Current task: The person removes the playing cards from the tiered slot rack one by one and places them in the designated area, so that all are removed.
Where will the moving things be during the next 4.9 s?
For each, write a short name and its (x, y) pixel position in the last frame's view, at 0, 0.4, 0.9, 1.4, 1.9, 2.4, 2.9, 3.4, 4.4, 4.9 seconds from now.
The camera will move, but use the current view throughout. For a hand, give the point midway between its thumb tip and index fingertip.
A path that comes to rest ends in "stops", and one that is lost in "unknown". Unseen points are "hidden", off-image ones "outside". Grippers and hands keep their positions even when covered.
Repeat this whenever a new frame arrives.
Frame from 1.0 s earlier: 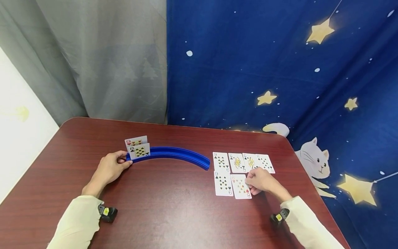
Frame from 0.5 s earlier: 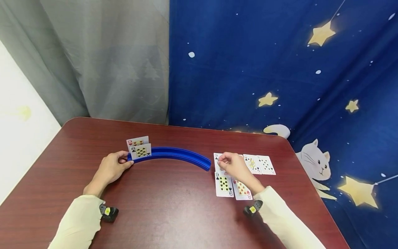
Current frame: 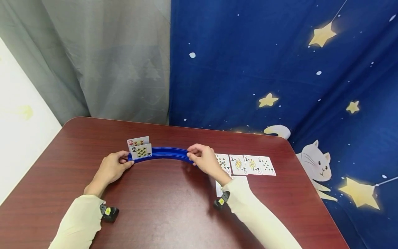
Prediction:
ten of spades playing card: (142, 151) (142, 151) (142, 151) (142, 151) (143, 152) (166, 153) (197, 160) (224, 165) (259, 187) (259, 188)
right hand: (183, 154) (164, 151) (152, 151) (146, 151) (148, 150) (170, 152) (200, 156) (229, 162) (263, 186) (263, 189)

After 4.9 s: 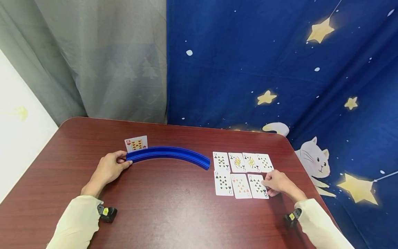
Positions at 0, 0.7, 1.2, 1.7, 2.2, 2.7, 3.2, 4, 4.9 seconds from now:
ten of hearts playing card: (136, 144) (136, 144) (136, 144) (136, 144) (136, 144) (136, 144) (136, 144) (135, 146) (156, 144)
right hand: (262, 186) (249, 171) (234, 163) (216, 153) (197, 146) (175, 143) (152, 144) (140, 144) (160, 142)

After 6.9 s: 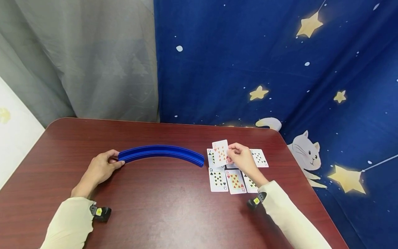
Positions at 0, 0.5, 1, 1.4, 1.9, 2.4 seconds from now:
ten of hearts playing card: (221, 153) (236, 159) (250, 166) (261, 172) (268, 178) (268, 180)
right hand: (224, 151) (237, 156) (250, 162) (259, 168) (268, 176) (269, 180)

